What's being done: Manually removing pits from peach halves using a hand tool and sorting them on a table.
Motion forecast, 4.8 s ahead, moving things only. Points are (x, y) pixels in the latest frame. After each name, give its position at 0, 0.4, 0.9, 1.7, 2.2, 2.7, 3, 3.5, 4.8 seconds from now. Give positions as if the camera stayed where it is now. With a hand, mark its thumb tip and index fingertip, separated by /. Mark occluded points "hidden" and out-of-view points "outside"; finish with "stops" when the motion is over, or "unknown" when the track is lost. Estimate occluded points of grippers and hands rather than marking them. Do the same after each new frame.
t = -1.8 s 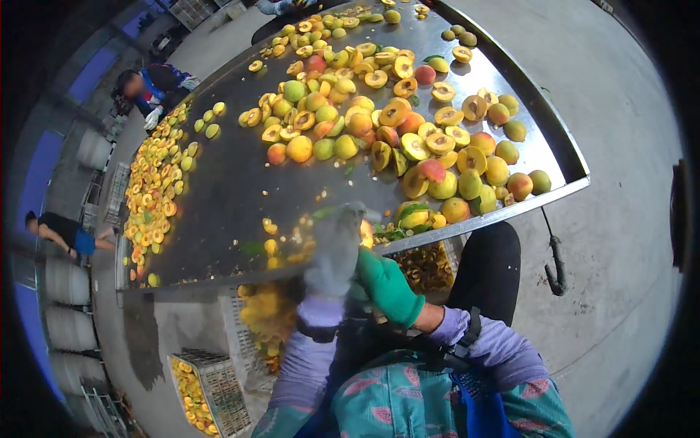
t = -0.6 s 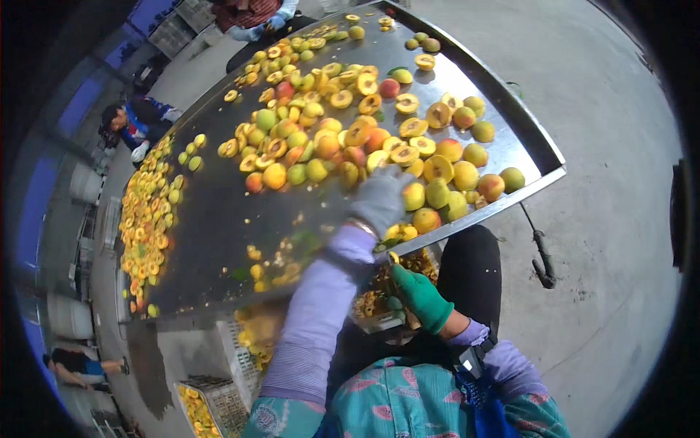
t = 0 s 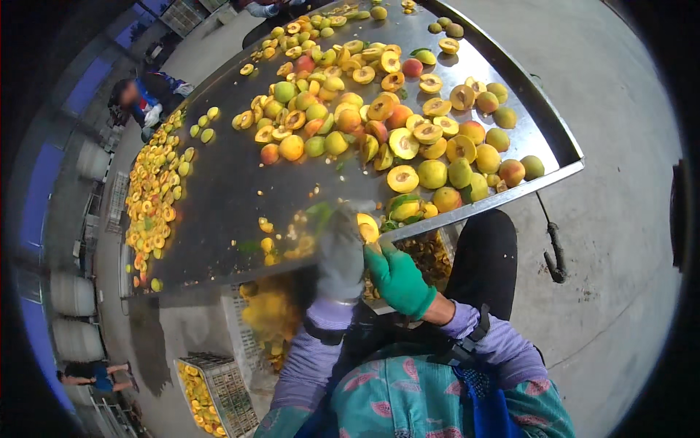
wooden-handled pitting tool: (374, 250) (373, 289) (420, 278) (372, 252) (372, 290) (348, 298) (403, 292) (419, 218) hidden
yellow peach half: (402, 178) (402, 178) (402, 178) (366, 228) (366, 235) (323, 251) hidden hidden hidden
yellow-green peach half: (404, 207) (404, 207) (404, 207) (404, 207) (404, 207) (404, 207) (404, 207) (368, 184) (367, 227)
left hand: (350, 214)/(359, 204) (355, 232)/(356, 211) (391, 182)/(379, 176) (350, 219)/(354, 200) (344, 235)/(344, 209) (309, 246)/(307, 235) (324, 243)/(323, 234) (370, 198)/(372, 178) (355, 228)/(354, 213)
right hand: (367, 257)/(368, 260) (366, 253)/(358, 282) (420, 246)/(409, 264) (365, 260)/(371, 253) (364, 256)/(358, 282) (341, 262)/(342, 296) (402, 262)/(395, 283) (408, 231)/(404, 232) (365, 258)/(361, 262)

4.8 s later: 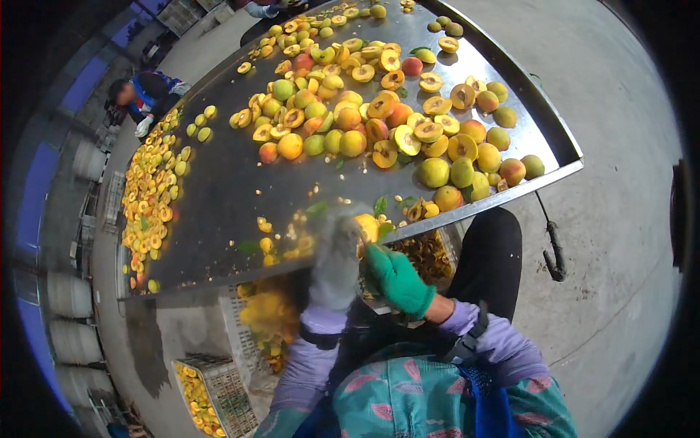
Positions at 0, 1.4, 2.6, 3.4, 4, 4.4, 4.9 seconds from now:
wooden-handled pitting tool: hidden (398, 246) hidden (393, 291) (378, 227) (370, 242) (361, 253)
yellow peach half: (384, 154) (381, 153) (357, 232) hidden hidden hidden hidden
green-skinned peach half: (406, 139) (406, 139) (406, 139) (406, 139) (378, 201) (367, 222) (348, 234)
left hand: (353, 229)/(352, 213) (375, 156)/(361, 143) (341, 235)/(345, 201) (281, 254)/(275, 248) (364, 205)/(363, 193) (346, 207)/(360, 200) (340, 221)/(349, 209)
right hand: (364, 259)/(360, 263) (399, 253)/(392, 261) (354, 257)/(350, 269) (379, 259)/(375, 286) (374, 238)/(382, 233) (366, 256)/(365, 251) (354, 270)/(352, 259)

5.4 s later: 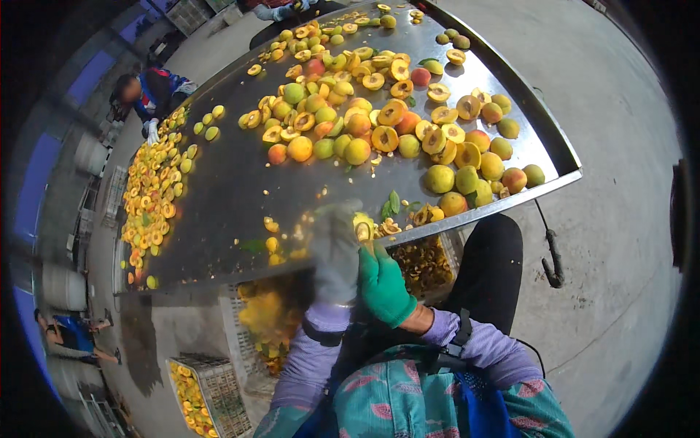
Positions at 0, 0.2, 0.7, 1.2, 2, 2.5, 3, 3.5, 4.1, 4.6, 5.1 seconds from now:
wooden-handled pitting tool: (366, 244) (366, 251) (364, 272) (504, 97) (362, 116) (361, 130) (346, 260) (354, 260) (357, 273) stops
large yellow peach half: hidden hidden hidden hidden hidden hidden (308, 243) (342, 254) (346, 238) (352, 227) (352, 225)
heap of peach halves: (440, 142) (440, 142) (440, 142) (440, 142) (378, 182) (376, 193) (407, 174) stops
red-skinned peach half: (420, 77) (420, 77) (420, 77) (420, 77) (346, 118) (343, 123) stops
left hand: (341, 215)/(351, 207) (350, 214)/(355, 202) (344, 205)/(354, 205) (233, 190)/(226, 188) (324, 150)/(329, 138) (309, 219)/(306, 194) (315, 238)/(305, 222) (349, 251)/(346, 232) (337, 240)/(335, 217) (337, 213)/(337, 200) (340, 214)/(349, 204)
right hand: (356, 267)/(356, 246) (354, 263)/(355, 255) (362, 235)/(358, 267) (494, 95)/(502, 103) (360, 118)/(362, 123) (365, 147)/(358, 135) (349, 272)/(354, 257) (357, 269)/(367, 256) (357, 274)/(353, 270) (351, 250)/(340, 258) (357, 236)/(349, 263)

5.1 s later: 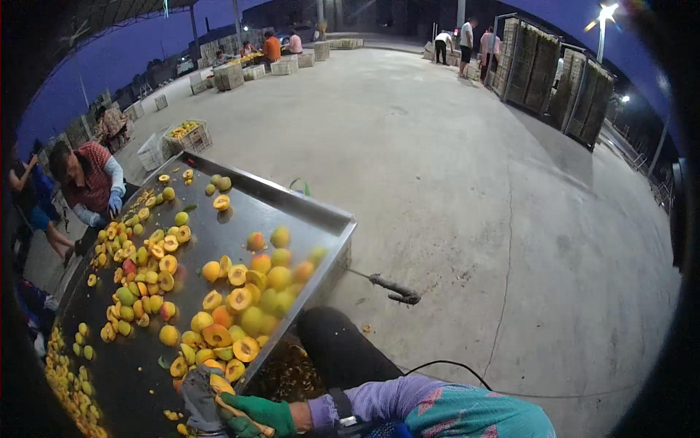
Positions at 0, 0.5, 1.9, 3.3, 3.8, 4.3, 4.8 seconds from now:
wooden-handled pitting tool: (243, 416) (250, 429) (236, 414) (213, 410) (231, 413) (250, 430) (288, 413)
large yellow peach half: (221, 385) (215, 400) hidden hidden hidden hidden hidden
orange peach half: hidden hidden (173, 387) (198, 404) (211, 407) (216, 404) hidden
left hand: (206, 382)/(207, 371) (205, 414)/(203, 407) (196, 404)/(209, 397) (190, 403)/(185, 390) (197, 405)/(199, 393) (193, 396)/(210, 390) (205, 413)/(195, 409)
right hand: (222, 392)/(230, 412) (224, 408)/(240, 427) (238, 420)/(243, 416) (214, 415)/(221, 408) (236, 421)/(236, 413) (226, 413)/(242, 432) (267, 397)/(279, 413)

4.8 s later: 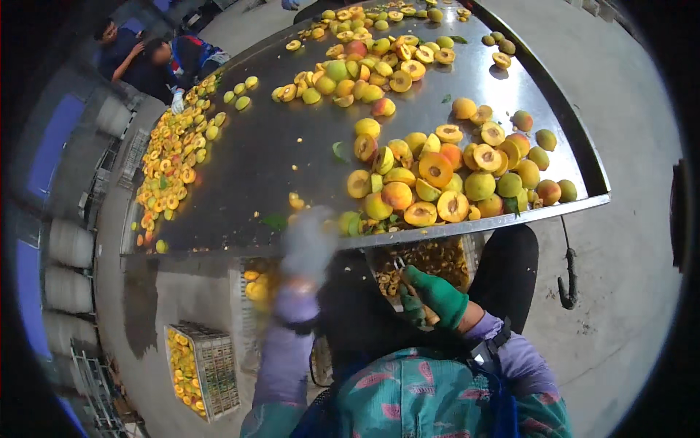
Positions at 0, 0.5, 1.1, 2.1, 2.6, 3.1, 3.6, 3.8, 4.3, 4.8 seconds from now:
wooden-handled pitting tool: (416, 293) (388, 246) (374, 252) (379, 299) (373, 289) (391, 250) (372, 244) (371, 247) (384, 282) (425, 295)
yellow-green peach half: (351, 223) (336, 199) (369, 236) (375, 232) (360, 245) hidden hidden hidden hidden hidden
yellow peach half: (359, 183) (359, 183) (359, 183) (359, 183) (359, 183) (363, 200) (368, 217) (371, 221) (372, 231) hidden
left hand: (333, 226)/(326, 215) (337, 199)/(341, 184) (360, 222)/(372, 225) (369, 206)/(381, 215) (347, 216)/(368, 230) (349, 181)/(344, 167) (354, 208)/(373, 209) (362, 216)/(378, 212) (367, 207)/(383, 220) (294, 238)/(288, 229)
right hand: (414, 262)/(409, 287) (385, 255)/(391, 252) (374, 259)/(379, 250) (371, 252)/(360, 268) (368, 259)/(370, 292) (394, 263)/(392, 269) (373, 251)/(374, 240) (369, 258)/(366, 242) (380, 247)/(374, 279) (421, 262)/(412, 283)

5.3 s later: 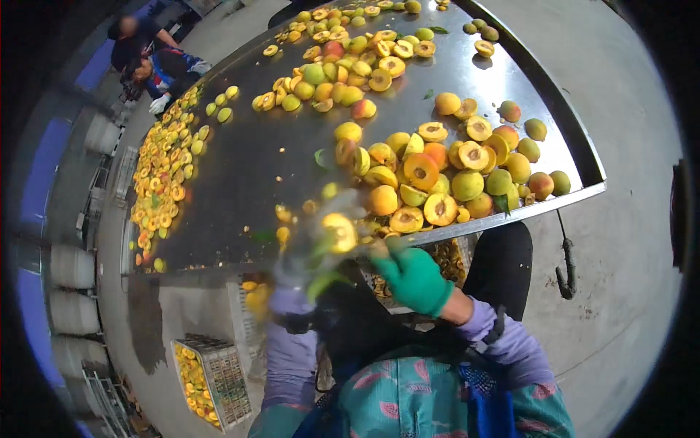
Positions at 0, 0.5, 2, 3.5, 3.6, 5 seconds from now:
wooden-handled pitting tool: (376, 250) (362, 259) (371, 242) (366, 235) (367, 236) hidden
yellow peach half: (337, 232) (352, 244) (372, 225) (341, 252) (338, 251) (393, 246)
left hand: (340, 224)/(352, 198) (346, 230)/(359, 221) (360, 202)/(377, 209) (345, 244)/(341, 213) (335, 238)/(336, 212) (347, 225)/(369, 215)
right hand: (377, 262)/(383, 254) (361, 266)/(365, 264) (366, 263)/(359, 251) (361, 248)/(369, 234) (362, 249)/(372, 233) (365, 284)/(358, 281)

